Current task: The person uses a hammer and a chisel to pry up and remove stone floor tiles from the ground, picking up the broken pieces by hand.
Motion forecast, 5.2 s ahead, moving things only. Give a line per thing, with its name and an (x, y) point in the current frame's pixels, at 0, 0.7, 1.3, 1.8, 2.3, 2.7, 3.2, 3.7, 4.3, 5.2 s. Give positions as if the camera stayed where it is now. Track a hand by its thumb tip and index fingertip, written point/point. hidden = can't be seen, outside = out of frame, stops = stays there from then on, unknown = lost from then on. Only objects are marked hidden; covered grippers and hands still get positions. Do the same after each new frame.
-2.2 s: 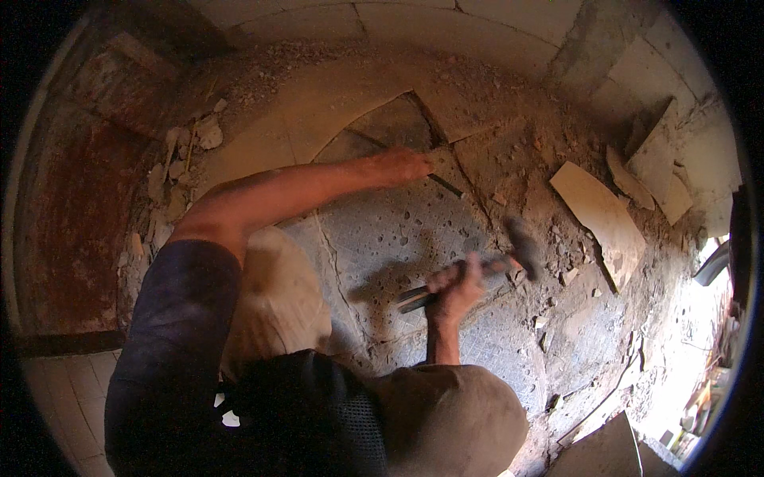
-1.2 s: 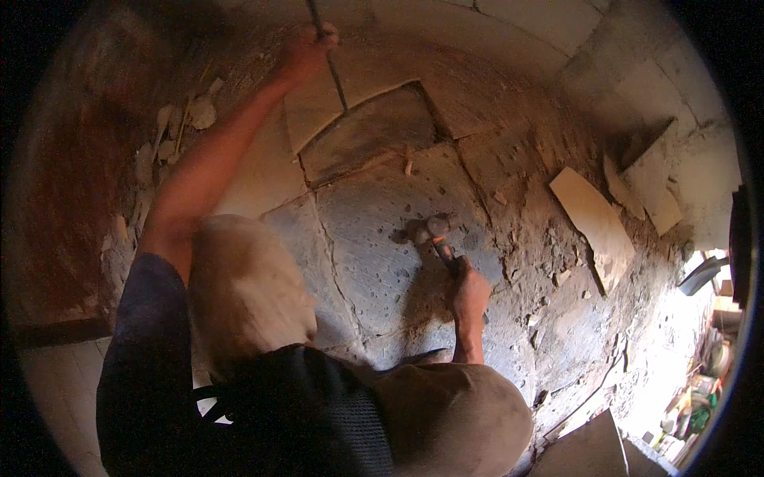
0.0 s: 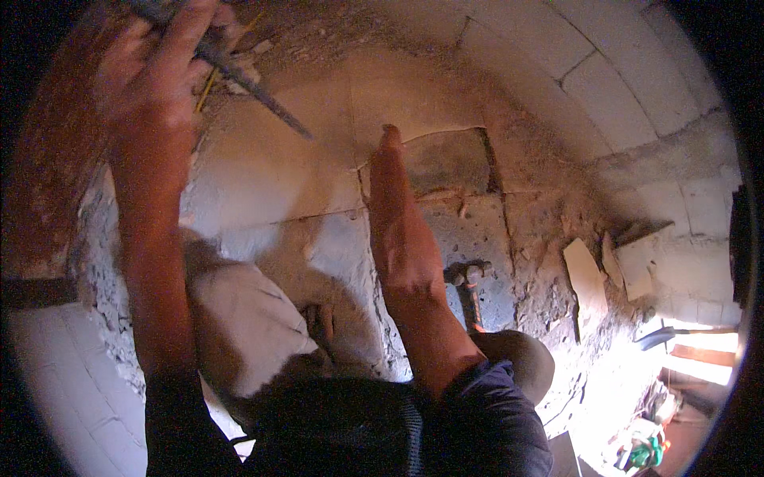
ball-peen hammer with black and orange handle: (472, 302) (472, 302) (472, 302) (472, 302) (472, 302) (472, 302) hidden hidden (507, 305) (493, 312)
long steel chisel: (221, 62) (242, 91) (237, 98) (218, 52) (250, 49) (442, 120) (571, 269) (557, 232) (584, 213) (492, 247)
large beige tile piece with a curved edge: (406, 101) (437, 108) (428, 109) stops
left hand: (222, 12)/outside (208, 14)/(219, 3) (213, 43)/(218, 32) (238, 54)/(249, 46) (251, 54)/(265, 56) (534, 148)/(529, 132) (641, 331)/(632, 316) (662, 301)/(655, 281) (648, 276)/(635, 266) (488, 248)/(498, 248)
right hand: (388, 134)/(388, 141) (374, 128)/(379, 132) (368, 123)/(373, 124) (379, 135)/(384, 133) (398, 65)/(401, 62) (567, 76)/(566, 70) (517, 262)/(519, 256) (506, 293)/(509, 286) (508, 317)/(514, 309) (488, 327)/(486, 322)

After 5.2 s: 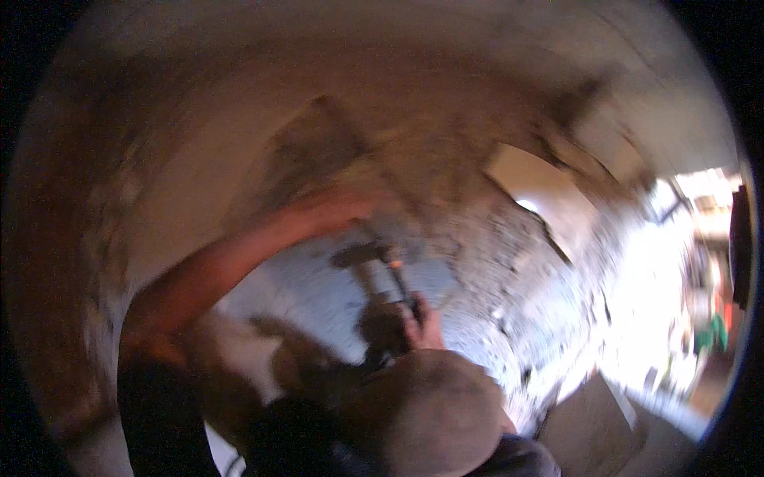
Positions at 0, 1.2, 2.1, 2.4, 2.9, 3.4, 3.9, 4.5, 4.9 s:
ball-peen hammer with black and orange handle: (400, 281) (420, 264) (430, 267) (414, 253) (410, 246) (408, 255) stops
long steel chisel: (356, 217) (369, 188) (362, 181) (333, 157) (254, 72) (244, 66) hidden hidden hidden
large beige tile piece with a curved edge: (257, 137) (257, 137) (257, 137) (224, 119) (238, 120) (242, 120) (261, 131) (547, 169) (537, 191)
left hand: (350, 221)/(365, 213) (373, 193)/(378, 188) (365, 190)/(370, 186) (352, 166)/(358, 160) (277, 54)/(278, 53) (262, 42)/(258, 56) (134, 110)/(142, 121) (133, 70)/(149, 82) (256, 3)/(253, 13)
right hand: (398, 302)/(401, 294) (401, 272)/(404, 289) (398, 273)/(400, 286) (395, 269)/(401, 282) (381, 230)/(392, 204) (233, 140)/(244, 139) (286, 125)/(292, 126) (549, 178)/(549, 182) (522, 244)/(521, 253)

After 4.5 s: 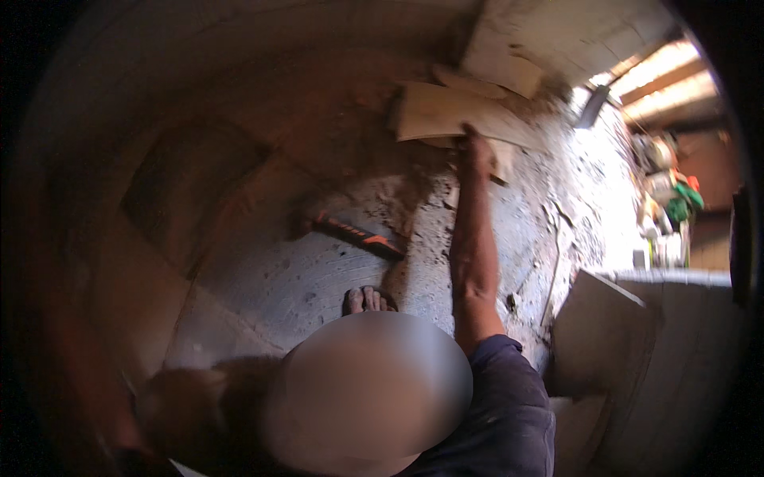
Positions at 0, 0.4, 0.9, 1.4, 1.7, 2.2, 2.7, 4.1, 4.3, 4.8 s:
ball-peen hammer with black and orange handle: (349, 234) (349, 234) (351, 231) (340, 217) (326, 189) (303, 173) (330, 167) (339, 180) (248, 200) (270, 190)
long steel chisel: hidden hidden (248, 163) (207, 156) (213, 145) (213, 139) (216, 133) (212, 142) (191, 159) (201, 153)
large beige tile piece with a curved edge: (460, 117) (464, 141) stops
left hand: (76, 125)/(89, 136) (166, 43)/(165, 53) (270, 173)/(282, 158) (220, 165)/(234, 156) (227, 155)/(236, 140) (229, 142)/(232, 133) (227, 138)/(233, 130) (218, 148)/(228, 133) (205, 159)/(214, 143) (209, 155)/(213, 142)
right hand: (465, 126)/(467, 130) (458, 190)/(461, 199) (382, 252)/(385, 239) (353, 249)/(360, 250) (326, 218)/(336, 230) (285, 203)/(292, 215) (293, 191)/(295, 208) (280, 208)/(282, 219) (248, 228)/(255, 237) (258, 222)/(263, 233)

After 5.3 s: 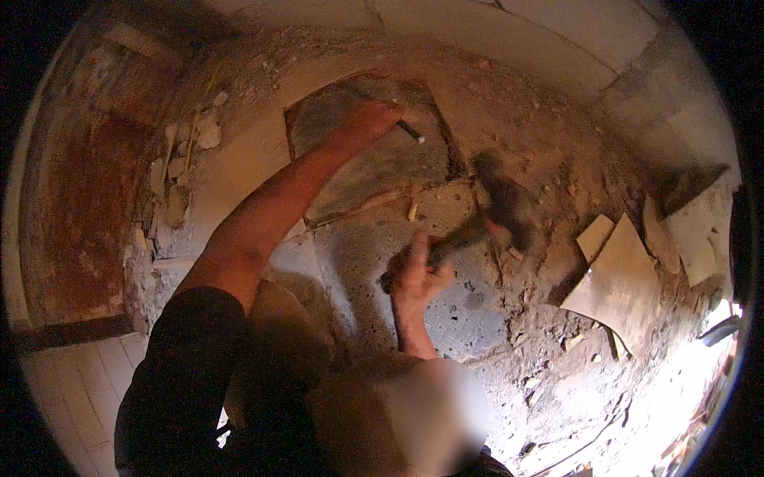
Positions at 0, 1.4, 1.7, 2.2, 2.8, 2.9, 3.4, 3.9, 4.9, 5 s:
ball-peen hammer with black and orange handle: (466, 235) (436, 264) (451, 275) (527, 397) (528, 401) (534, 425) (548, 438) (556, 430) (565, 429) (573, 470)
long steel chisel: (387, 114) (279, 54) (438, 179) (548, 301) (557, 279) (552, 280) (562, 268) (574, 266) stops
left hand: (397, 120)/(413, 114) (294, 29)/(293, 34) (478, 214)/(484, 192) (553, 354)/(552, 337) (567, 309)/(566, 306) (565, 305)/(567, 306) (574, 307)/(576, 298) (588, 297)/(594, 297) (584, 292)/(594, 291) (586, 290)/(597, 291)
right hand: (417, 234)/(414, 249) (407, 278)/(407, 284) (428, 295)/(426, 305) (495, 392)/(490, 406) (504, 394)/(495, 398) (516, 412)/(503, 417) (539, 424)/(525, 430) (543, 417)/(527, 424) (544, 419)/(531, 424) (566, 447)/(549, 449)

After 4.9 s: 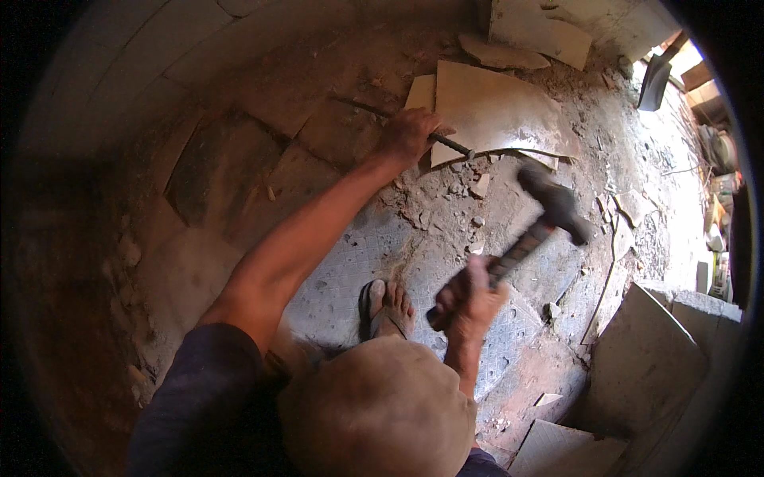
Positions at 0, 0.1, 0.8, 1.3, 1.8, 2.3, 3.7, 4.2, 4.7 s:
ball-peen hammer with black and orange handle: (519, 250) (573, 280) (497, 240) (511, 248) (448, 257) (442, 254) (558, 239) (564, 248) (543, 232)
long steel chisel: (406, 125) (404, 123) (417, 126) (381, 104) (372, 80) (336, 49) (375, 103) stops
small oblong beige tile fragment: hidden hidden hidden (306, 92) (291, 90) hidden (308, 132) stops
left hand: (438, 137)/(445, 130) (437, 135)/(446, 127) (447, 137)/(442, 132) (399, 106)/(406, 96) (402, 78)/(410, 56) (359, 18)/(351, 44) (406, 112)/(402, 96) (403, 109)/(404, 98) (399, 112)/(404, 98)
right hand: (483, 257)/(478, 273) (535, 264)/(520, 280) (475, 241)/(470, 256) (471, 252)/(474, 267) (417, 276)/(419, 291) (409, 276)/(413, 291) (487, 211)/(477, 233) (516, 224)/(501, 252) (484, 214)/(478, 236)

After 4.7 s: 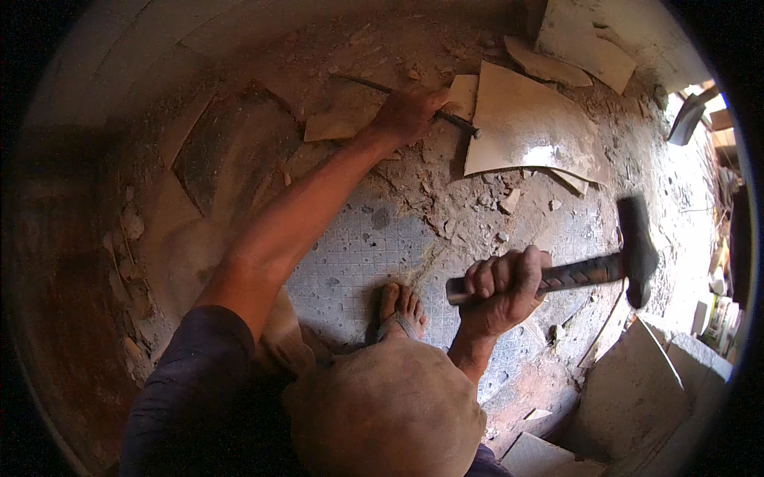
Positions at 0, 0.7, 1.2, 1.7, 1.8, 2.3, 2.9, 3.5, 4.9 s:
ball-peen hammer with black and orange handle: (575, 274) (476, 214) (487, 251) (459, 255) (455, 248) (473, 262) (482, 260) (493, 268) (576, 262)
long steel chisel: (412, 101) (412, 105) (428, 61) (395, 47) (400, 63) (403, 45) (456, 45) (486, 81) (468, 90)
left hand: (439, 113)/(446, 98) (438, 120)/(448, 106) (458, 71)/(456, 51) (430, 31)/(418, 40) (450, 51)/(443, 54) (442, 40)/(438, 46) (507, 47)/(491, 62) (531, 92)/(502, 96) (499, 108)/(501, 100)
right hand: (522, 245)/(511, 266) (444, 225)/(445, 243) (449, 254)/(451, 269) (424, 266)/(430, 279) (422, 262)/(429, 275) (437, 271)/(441, 286) (444, 273)/(448, 287) (453, 276)/(454, 293) (524, 239)/(515, 253)

